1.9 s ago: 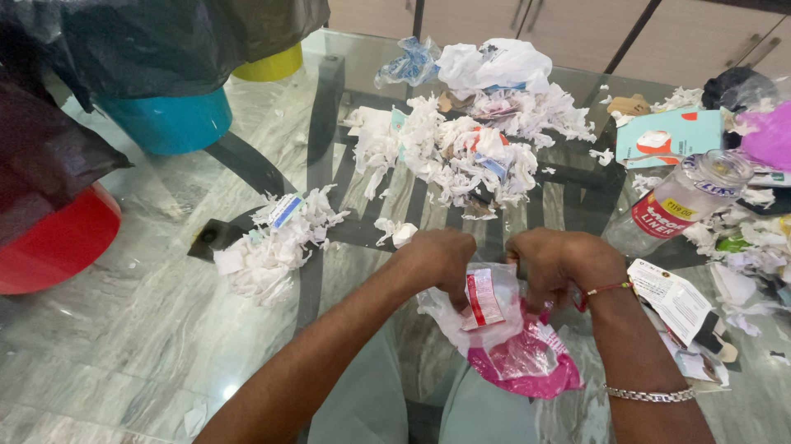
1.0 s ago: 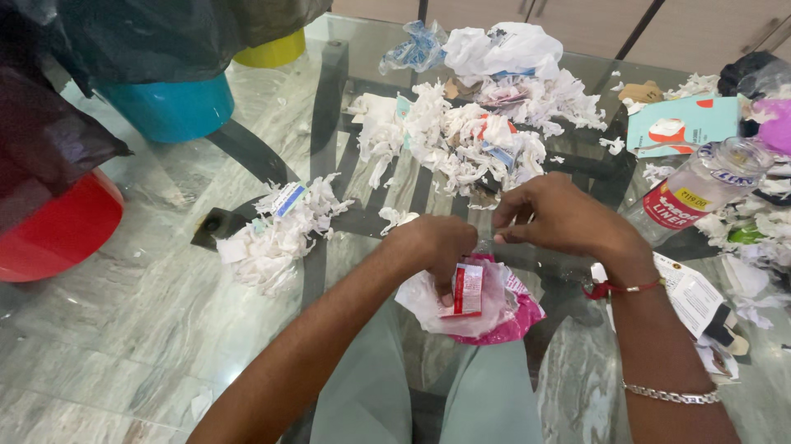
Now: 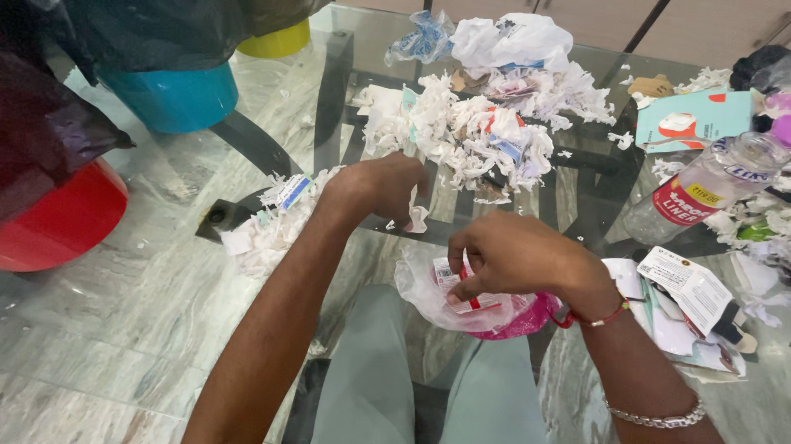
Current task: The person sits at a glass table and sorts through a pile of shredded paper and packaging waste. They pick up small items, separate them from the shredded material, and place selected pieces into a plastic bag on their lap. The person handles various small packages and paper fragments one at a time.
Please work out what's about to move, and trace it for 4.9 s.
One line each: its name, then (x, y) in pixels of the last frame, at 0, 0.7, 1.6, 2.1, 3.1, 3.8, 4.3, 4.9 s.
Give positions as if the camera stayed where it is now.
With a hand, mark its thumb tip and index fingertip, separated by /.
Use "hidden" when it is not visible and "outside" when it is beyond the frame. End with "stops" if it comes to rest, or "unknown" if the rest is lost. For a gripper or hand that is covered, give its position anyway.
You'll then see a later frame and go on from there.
crumpled white paper scrap: (417, 215) (416, 217) (479, 158) (326, 161) hidden hidden hidden hidden
thin white paper strip: hidden hidden (406, 213) (406, 213) (399, 237) (397, 181) (379, 147) (272, 203)
left hand: (405, 230)/(419, 194) (407, 230)/(415, 197) (481, 191)/(483, 144) (328, 188)/(335, 161) (270, 180)/(273, 159) (272, 216)/(242, 205) (388, 142)/(396, 142) (263, 205)/(264, 189)
right hand: (462, 301)/(469, 273) (466, 281)/(475, 253) (492, 203)/(504, 181) (466, 216)/(477, 190) (415, 235)/(408, 230) (410, 186)/(408, 176) (389, 147)/(393, 140) (430, 163)/(442, 127)

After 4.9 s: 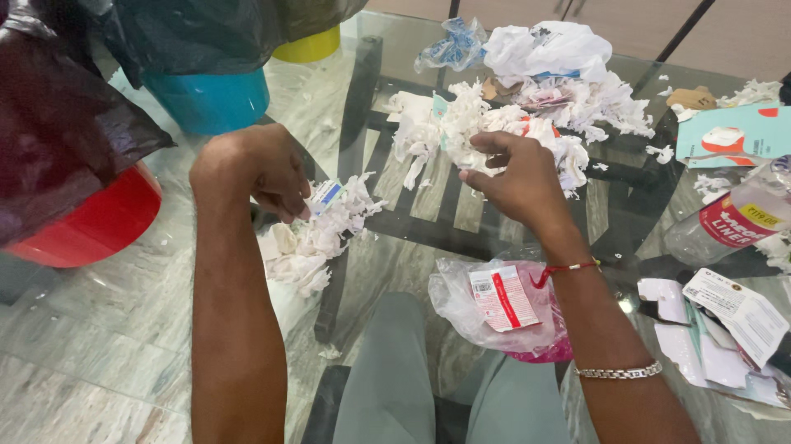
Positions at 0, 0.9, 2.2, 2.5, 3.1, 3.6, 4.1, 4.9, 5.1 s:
tiny white paper shred: (425, 184) (417, 192) (410, 198) (342, 184) hidden hidden hidden hidden hidden
white shredded paper wad: hidden hidden hidden hidden hidden hidden (466, 140) (460, 131) (451, 127)
left hand: (296, 214)/(297, 198) (336, 205)/(336, 151) (299, 237)/(306, 202) (325, 206)/(324, 165) (284, 210)/(297, 193) (297, 198)/(301, 175) (348, 175)/(348, 145) (448, 130)/(434, 140) (444, 94)/(449, 136)
right hand: (462, 175)/(475, 139) (439, 221)/(422, 190) (414, 200)/(416, 193) (348, 180)/(352, 184) (422, 148)/(404, 141) (425, 140)/(425, 120) (473, 126)/(476, 115) (491, 105)/(481, 123) (470, 114)/(455, 131)

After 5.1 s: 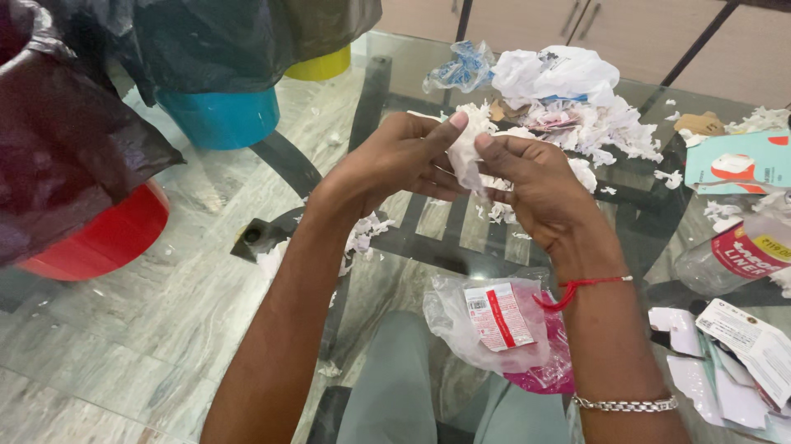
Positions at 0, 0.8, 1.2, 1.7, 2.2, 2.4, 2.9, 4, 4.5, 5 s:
white shredded paper wad: (467, 150) (327, 216) hidden hidden hidden hidden hidden hidden hidden hidden
small white paper scrap: hidden hidden hidden (483, 208) (466, 224) (469, 197) (482, 170) hidden hidden hidden
torn white paper scrap: hidden hidden hidden hidden hidden hidden hidden (512, 188) (491, 155) (460, 168)
left hand: (461, 119)/(464, 159) (320, 208)/(330, 195) (312, 250)/(312, 232) (336, 237)/(327, 188) (406, 229)/(403, 184) (415, 221)/(417, 180) (482, 159)/(479, 159) (319, 248)/(313, 218) (439, 178)/(436, 140) (451, 170)/(449, 159)
right hand: (486, 138)/(470, 154) (450, 223)/(443, 194) (454, 233)/(445, 215) (491, 202)/(489, 193) (485, 228)/(470, 218) (487, 203)/(485, 190) (498, 157)/(502, 144) (516, 193)/(518, 180) (513, 157)/(518, 137) (469, 165)/(483, 163)

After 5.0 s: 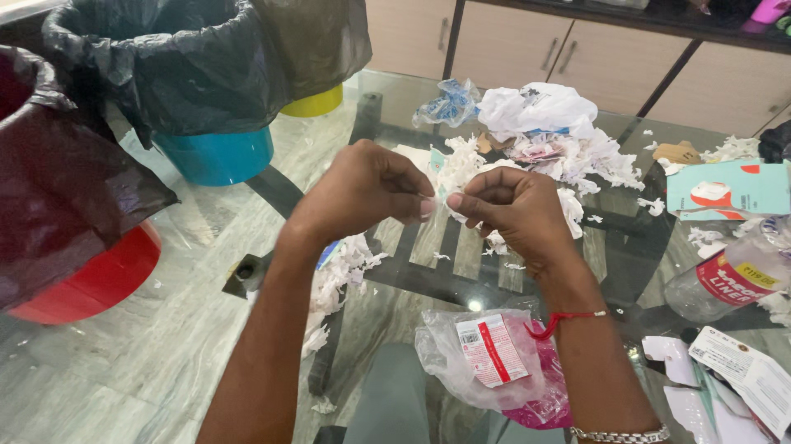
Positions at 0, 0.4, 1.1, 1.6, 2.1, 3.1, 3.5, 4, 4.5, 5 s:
torn white paper scrap: (445, 205) (311, 253) hidden hidden hidden hidden hidden hidden hidden hidden
ragged white paper scrap: hidden hidden (406, 189) (431, 194) (441, 210) (311, 255) hidden hidden hidden hidden
white tissue piece: hidden hidden hidden hidden hidden (537, 188) (537, 188) (554, 169) (580, 186) (562, 172)
left hand: (436, 208)/(434, 197) (306, 279)/(314, 242) (336, 253)/(326, 219) (393, 206)/(384, 187) (438, 179)/(440, 164) (315, 269)/(305, 237) (402, 218)/(385, 178) (481, 201)/(467, 186) (491, 211)/(481, 196) (493, 211)/(481, 187)
right hand: (454, 201)/(468, 198) (450, 231)/(460, 210) (421, 212)/(409, 192) (454, 211)/(450, 177) (448, 228)/(441, 188) (566, 225)/(571, 201) (544, 238)/(543, 196) (552, 218)/(562, 177) (577, 208)/(593, 195) (574, 205)/(582, 174)

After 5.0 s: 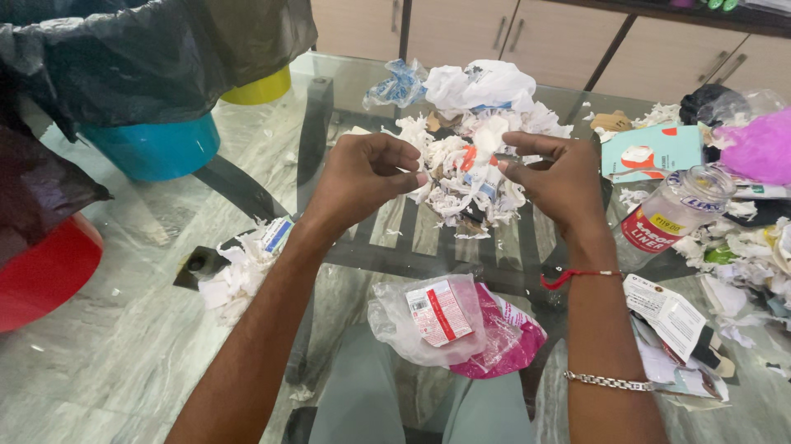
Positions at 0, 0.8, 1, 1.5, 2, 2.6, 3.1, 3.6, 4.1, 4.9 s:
white tissue piece: (489, 139) (346, 191) (295, 213) (262, 258) (260, 257) hidden hidden hidden hidden hidden
white shredded paper clump: hidden hidden hidden (462, 199) (470, 188) (453, 179) (434, 202) (424, 175) (396, 187) (267, 247)
left hand: (424, 179)/(414, 158) (347, 187)/(338, 156) (297, 206)/(290, 183) (262, 262)/(271, 217) (306, 222)/(289, 174) (403, 160)/(399, 160) (427, 184)/(427, 191) (411, 164)/(418, 174) (403, 184)/(395, 168) (267, 254)/(254, 229)
right hand: (503, 170)/(508, 141) (489, 199)/(482, 167) (483, 213)/(473, 179) (472, 211)/(464, 186) (483, 183)/(482, 172) (482, 164)/(481, 139) (443, 184)/(447, 157) (441, 188)/(439, 171) (458, 176)/(456, 150) (488, 214)/(484, 187)

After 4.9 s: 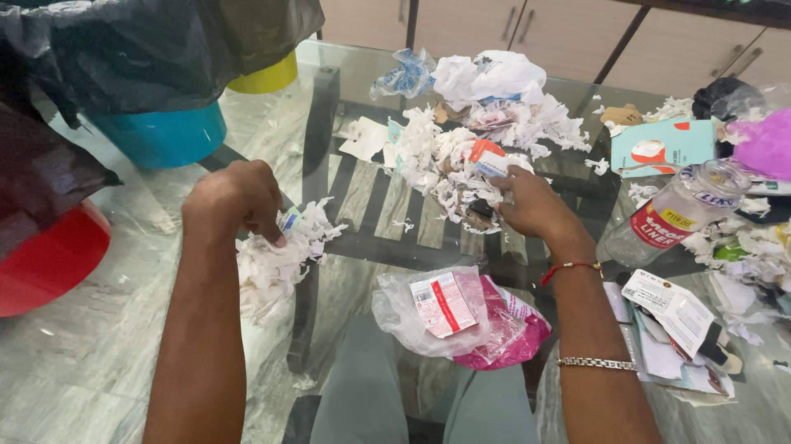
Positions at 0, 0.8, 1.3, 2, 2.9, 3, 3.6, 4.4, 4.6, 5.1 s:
white card with blue stripe: (494, 165) (518, 149) (511, 145) (446, 173) (505, 221) (518, 217) (681, 282) (745, 323) (744, 324) (710, 322)
left hand: (274, 243)/(261, 219) (322, 203)/(300, 155) (371, 174)/(355, 143) (438, 177)/(426, 146) (497, 225)/(497, 216) (507, 230)/(508, 220) (510, 269)/(508, 226) (502, 259)/(496, 209) (498, 260)/(493, 207) (490, 251)/(489, 196)
right hand: (497, 208)/(493, 180) (535, 150)/(539, 144) (519, 139)/(534, 135) (467, 188)/(459, 162) (537, 226)/(522, 207) (520, 257)/(530, 221) (668, 309)/(690, 257) (742, 324)/(734, 303) (734, 328)/(738, 306) (722, 322)/(735, 303)

